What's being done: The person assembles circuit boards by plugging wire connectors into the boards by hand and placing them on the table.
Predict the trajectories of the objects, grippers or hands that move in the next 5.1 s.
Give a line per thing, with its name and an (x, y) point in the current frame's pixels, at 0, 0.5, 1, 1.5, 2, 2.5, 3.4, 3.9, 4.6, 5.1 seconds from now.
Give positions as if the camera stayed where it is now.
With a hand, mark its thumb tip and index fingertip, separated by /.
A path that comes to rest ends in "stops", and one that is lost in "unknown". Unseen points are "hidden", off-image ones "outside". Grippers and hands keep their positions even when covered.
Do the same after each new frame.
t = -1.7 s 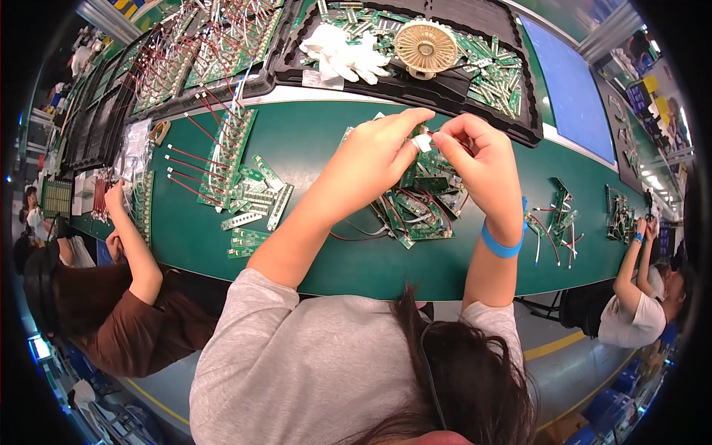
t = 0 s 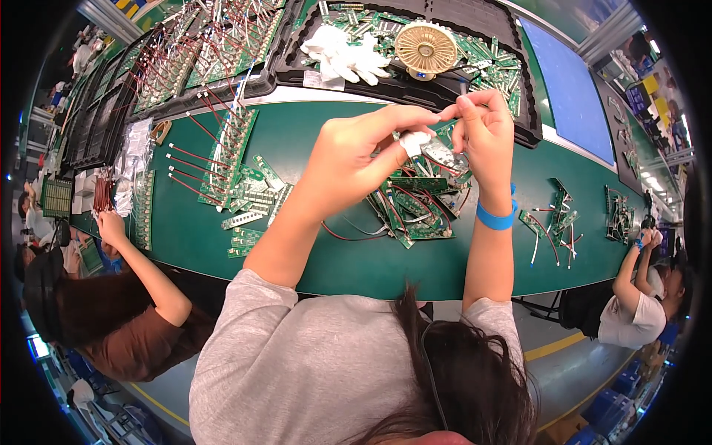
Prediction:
narrow green circuit board: (409, 142) (407, 132) (409, 132) (410, 130) (409, 130) (411, 130) (408, 115) (403, 124) hidden hidden
green board assembly with red wires and ribbon cables: (442, 154) (430, 168) (431, 167) (431, 164) (431, 164) (431, 163) (432, 161) (420, 162) hidden hidden
left hand: (410, 138)/(426, 111) (392, 96)/(401, 88) (391, 96)/(400, 88) (390, 96)/(400, 90) (393, 96)/(401, 91) (393, 97)/(401, 92) (412, 123)/(417, 104) (407, 131)/(410, 117) (282, 161)/(277, 146) (284, 206)/(267, 202)
right hand: (464, 98)/(463, 101) (430, 138)/(425, 147) (429, 136)/(424, 143) (431, 135)/(425, 138) (431, 135)/(426, 139) (431, 135)/(426, 139) (430, 134)/(428, 134) (441, 132)/(443, 133) (550, 154)/(553, 164) (548, 153)/(552, 166)

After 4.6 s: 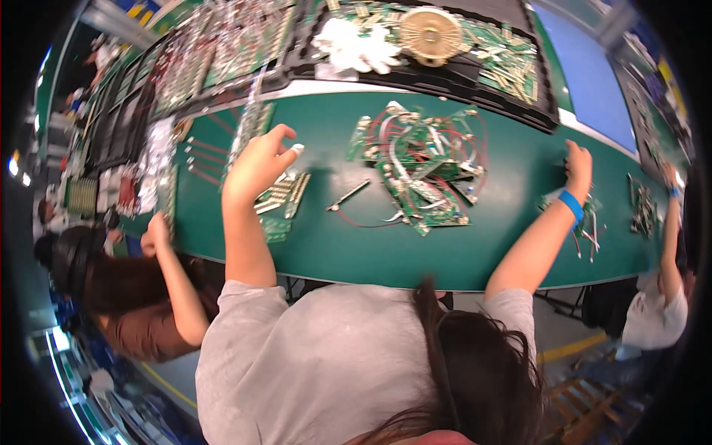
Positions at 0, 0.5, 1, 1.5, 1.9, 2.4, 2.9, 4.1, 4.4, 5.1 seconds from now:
narrow green circuit board: (297, 195) (294, 191) (305, 184) (306, 160) (348, 110) (435, 84) (443, 90) (442, 103) (439, 102) (431, 98)
green board assembly with red wires and ribbon cables: hidden hidden hidden (545, 180) (540, 170) (558, 163) (465, 152) (467, 139) (463, 141) (452, 146)
left hand: (295, 152)/(290, 138) (300, 196)/(284, 193) (295, 193)/(299, 189) (306, 171)/(305, 174) (327, 127)/(333, 103) (404, 93)/(421, 79) (396, 92)/(429, 78) (421, 136)/(436, 103) (406, 142)/(428, 115) (398, 130)/(412, 95)
right hand: (568, 139)/(571, 150) (566, 138)/(571, 152) (578, 138)/(580, 147) (545, 131)/(549, 146) (535, 142)/(543, 149) (581, 125)/(573, 124) (474, 101)/(461, 97) (463, 108)/(462, 112) (437, 121)/(444, 123) (447, 110)/(438, 113)

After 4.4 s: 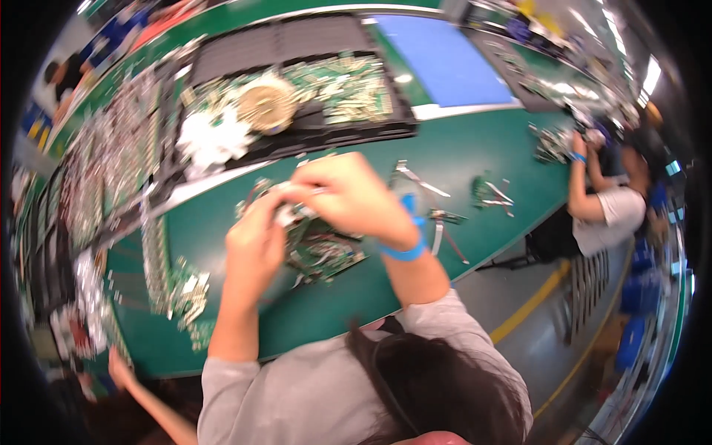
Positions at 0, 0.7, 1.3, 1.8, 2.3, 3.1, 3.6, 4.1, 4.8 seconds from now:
narrow green circuit board: (283, 175) (268, 177) (285, 179) (282, 184) (281, 196) (287, 203) (279, 223) (283, 232) (260, 193)
green board assembly with red wires and ribbon cables: (316, 201) (306, 211) (323, 209) (321, 212) (317, 216) (313, 221) (316, 213) (307, 201) (283, 214)
left hand: (274, 219)/(282, 188) (263, 212)/(263, 176) (280, 208)/(279, 173) (271, 220)/(277, 179) (287, 216)/(289, 181) (292, 209)/(287, 193) (281, 232)/(279, 208) (280, 242)/(285, 213) (236, 192)/(237, 177)
right hand: (288, 193)/(298, 189) (290, 181)/(288, 184) (304, 179)/(298, 188) (296, 183)/(295, 193) (303, 205)/(310, 202) (303, 172)/(308, 170) (313, 138)/(290, 141) (317, 134)/(308, 110) (294, 187)/(295, 190)

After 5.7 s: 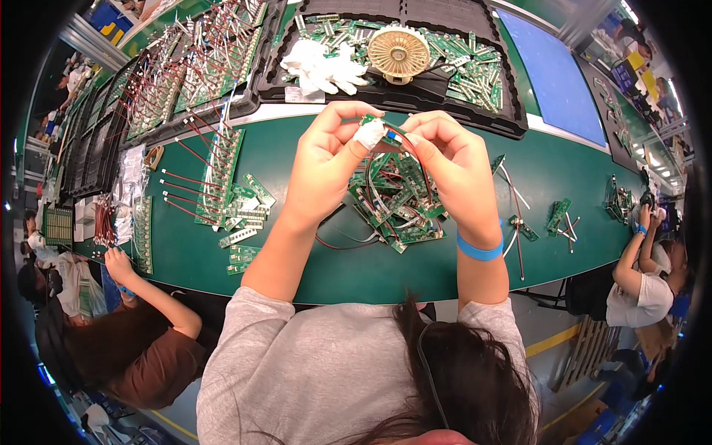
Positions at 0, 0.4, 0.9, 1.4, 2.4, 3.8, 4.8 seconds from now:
narrow green circuit board: hidden hidden hidden hidden (243, 210) (311, 161) (402, 141)
green board assembly with red wires and ribbon cables: (522, 227) (522, 227) (522, 227) (522, 227) (523, 228) (460, 184) (421, 172)
left hand: (373, 130)/(375, 110) (374, 130)/(375, 111) (382, 143)/(378, 113) (378, 145)/(368, 122) (231, 213)/(228, 205) (314, 144)/(297, 139) (392, 162)/(415, 112)
right hand: (411, 140)/(405, 146) (409, 138)/(410, 143) (407, 142)/(410, 145) (394, 156)/(405, 152) (515, 279)/(514, 266) (460, 148)/(451, 141) (415, 144)/(422, 147)

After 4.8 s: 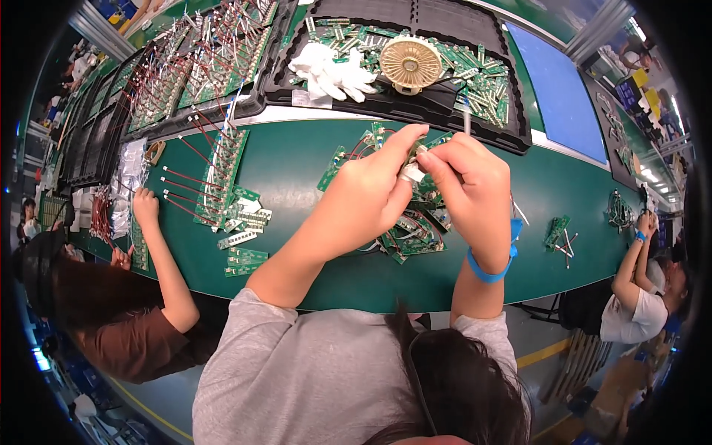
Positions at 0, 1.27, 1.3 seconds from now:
narrow green circuit board: (413, 156) (405, 169) (405, 169)
left hand: (401, 175)/(428, 127) (398, 170)/(407, 143) (396, 172)/(405, 144)
right hand: (426, 159)/(432, 163) (457, 146)/(465, 132) (456, 145)/(466, 128)

